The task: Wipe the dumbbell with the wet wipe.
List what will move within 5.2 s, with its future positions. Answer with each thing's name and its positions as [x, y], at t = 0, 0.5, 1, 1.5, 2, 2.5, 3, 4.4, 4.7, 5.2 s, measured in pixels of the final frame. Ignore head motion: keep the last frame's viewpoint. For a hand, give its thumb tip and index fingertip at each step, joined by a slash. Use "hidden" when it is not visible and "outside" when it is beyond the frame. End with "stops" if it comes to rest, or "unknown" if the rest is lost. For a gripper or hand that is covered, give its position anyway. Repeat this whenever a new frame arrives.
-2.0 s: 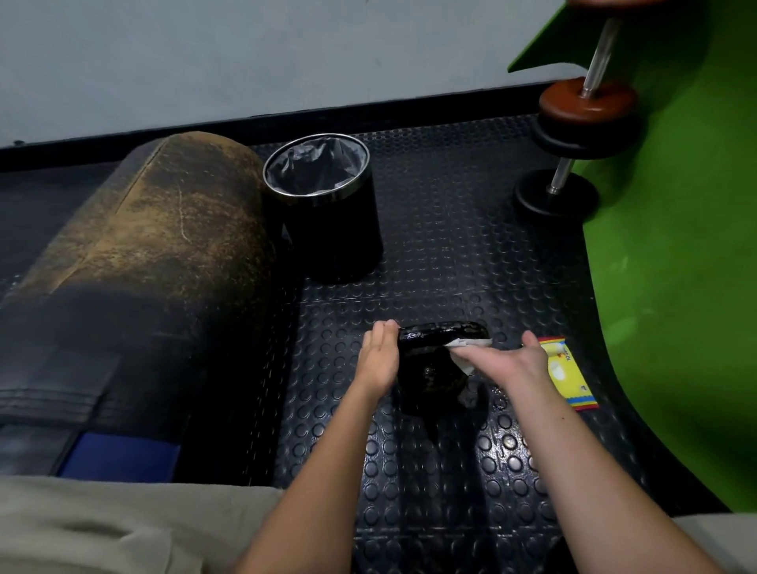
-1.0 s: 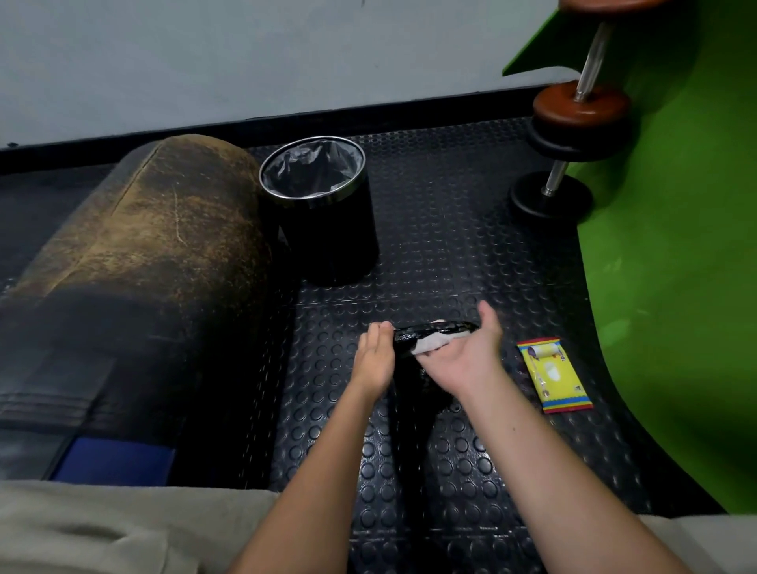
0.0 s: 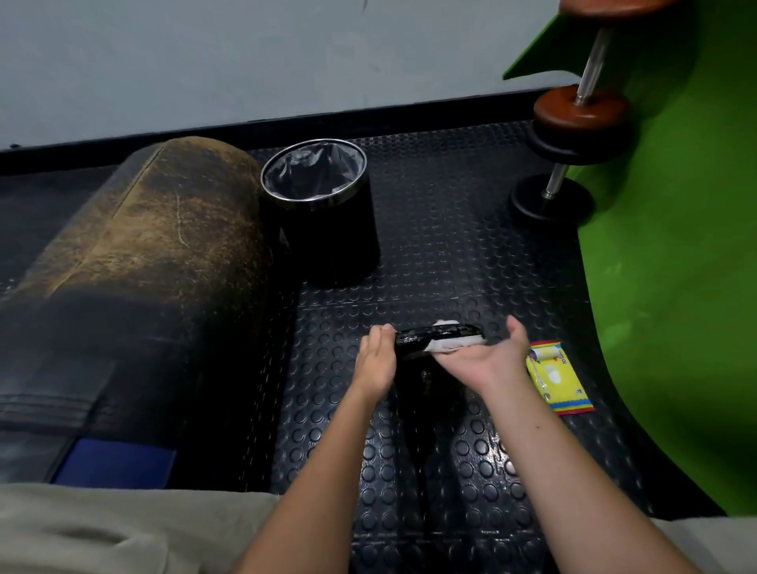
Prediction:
white wet wipe: [453, 343] [425, 346] [429, 345] [468, 336] [470, 323] [457, 324] [434, 320] [468, 323] [432, 320] [474, 325]
right hand: [497, 308]/[446, 310] [455, 302]/[419, 318] [454, 303]/[421, 319] [489, 297]/[465, 310] [485, 320]/[461, 331] [475, 320]/[458, 328] [455, 317]/[439, 323] [486, 330]/[467, 341] [454, 322]/[442, 331] [488, 338]/[465, 346]

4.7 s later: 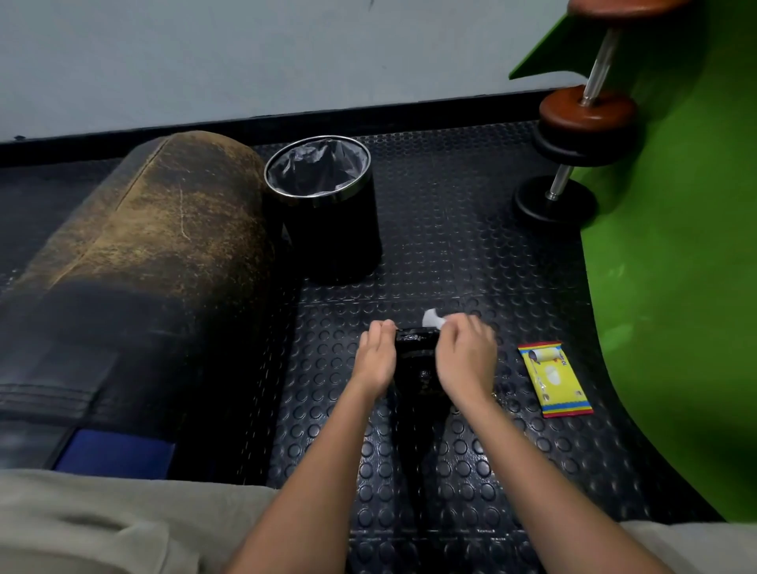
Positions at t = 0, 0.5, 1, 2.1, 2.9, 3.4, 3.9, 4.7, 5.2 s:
white wet wipe: [433, 318] [475, 325] [450, 324] [471, 366] [462, 322] [448, 336] [440, 330] [452, 325] [464, 326]
right hand: [455, 321]/[442, 330] [488, 338]/[465, 346] [470, 324]/[454, 329] [488, 350]/[465, 363] [481, 317]/[462, 326] [472, 327]/[452, 323] [454, 318]/[444, 336] [474, 321]/[457, 327] [481, 324]/[464, 332]

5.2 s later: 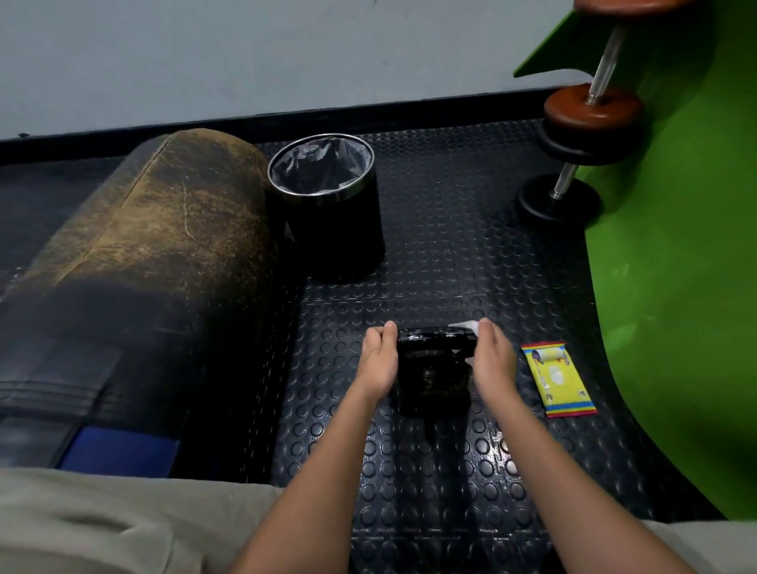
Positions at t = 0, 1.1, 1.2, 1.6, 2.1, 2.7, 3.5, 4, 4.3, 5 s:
white wet wipe: [467, 325] [499, 354] [490, 342] [475, 358] [437, 329] [426, 329] [422, 329] [472, 324] [415, 329] [422, 327]
black kettlebell weight: [433, 370] [423, 371] [413, 368] [433, 370] [425, 370] [413, 367] [413, 367] [433, 370] [409, 367] [415, 368]
right hand: [485, 323]/[468, 331] [459, 315]/[435, 321] [441, 321]/[422, 325] [487, 329]/[470, 330] [451, 323]/[436, 327] [441, 320]/[425, 323] [438, 319]/[421, 327] [483, 323]/[464, 328] [431, 322]/[416, 326] [437, 318]/[421, 323]

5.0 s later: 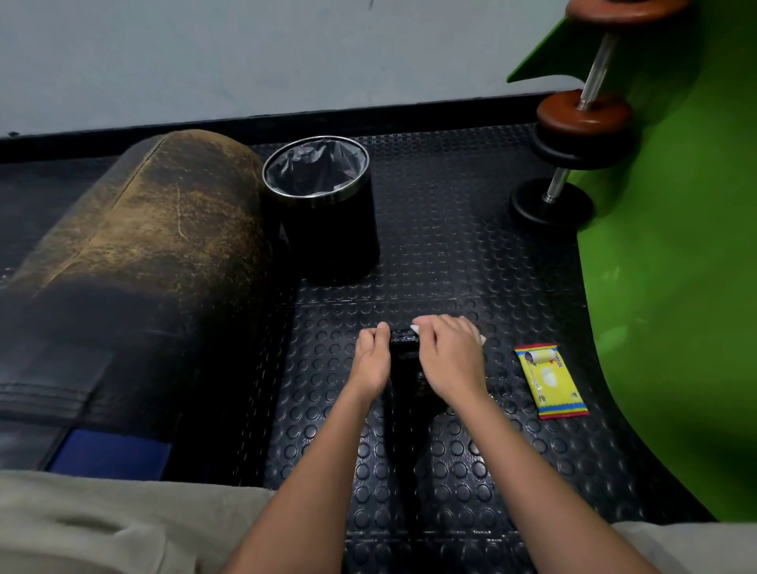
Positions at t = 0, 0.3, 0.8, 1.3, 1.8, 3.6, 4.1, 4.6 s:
white wet wipe: [416, 329] [449, 330] [434, 332] [446, 341] [375, 322] [389, 322] hidden hidden
black kettlebell weight: [409, 370] [425, 371] [421, 371] [418, 359] [430, 386] [429, 391] [433, 392] [436, 392]
left hand: [384, 321]/[390, 337] [383, 320]/[390, 338] [384, 322]/[384, 331] [370, 312]/[381, 319] [412, 358]/[409, 360] [402, 358]/[390, 349] unknown
right hand: [430, 320]/[415, 325] [467, 328]/[443, 319] [441, 323]/[429, 327] [457, 341]/[444, 329] [388, 319]/[381, 321] [394, 318]/[398, 320] unknown

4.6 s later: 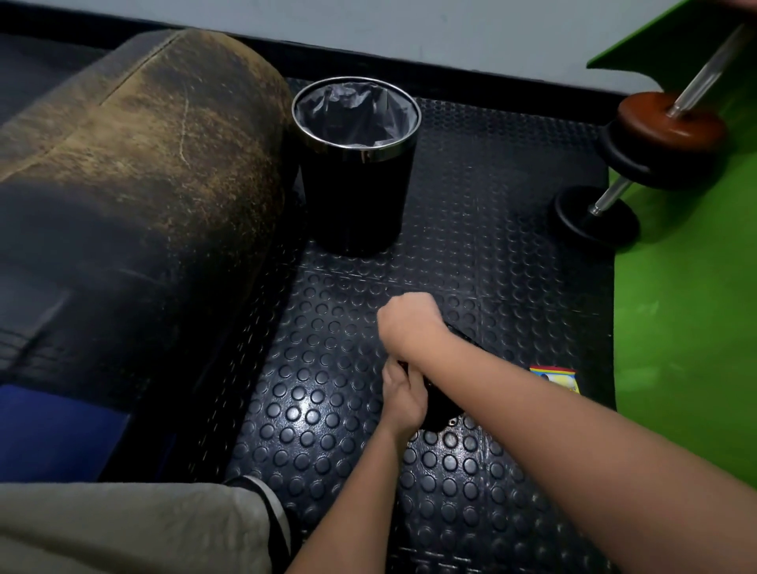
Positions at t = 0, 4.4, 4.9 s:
right hand: [399, 324]/[397, 326] [409, 358]/[402, 314] [381, 349]/[374, 338]

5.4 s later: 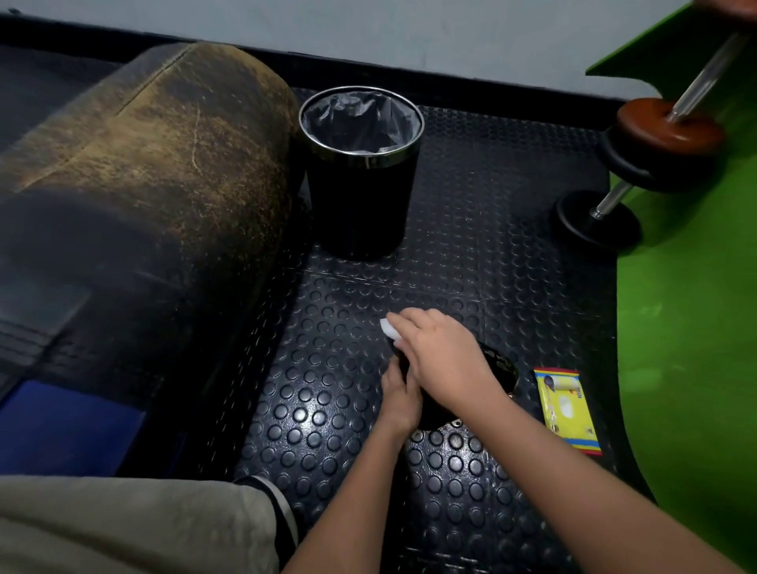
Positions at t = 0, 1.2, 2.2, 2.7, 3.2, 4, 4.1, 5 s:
white wet wipe: [390, 329] [458, 372] [426, 358] [447, 345] [429, 362] hidden hidden [415, 327]
black kettlebell weight: [438, 405] [444, 380] [442, 384] [447, 380] [440, 387] [473, 369] [477, 373] [434, 406]
left hand: [421, 361]/[408, 354] [415, 358]/[401, 347] [416, 360]/[403, 347] [416, 357]/[402, 346] [414, 360]/[402, 343] [422, 385]/[406, 366] [415, 385]/[403, 370] [420, 364]/[409, 352]
right hand: [398, 344]/[391, 316] [443, 301]/[449, 315] [413, 322]/[421, 327] [440, 319]/[449, 338] [410, 314]/[412, 323] [409, 319]/[414, 318] [407, 313]/[417, 314] [415, 318]/[423, 319]

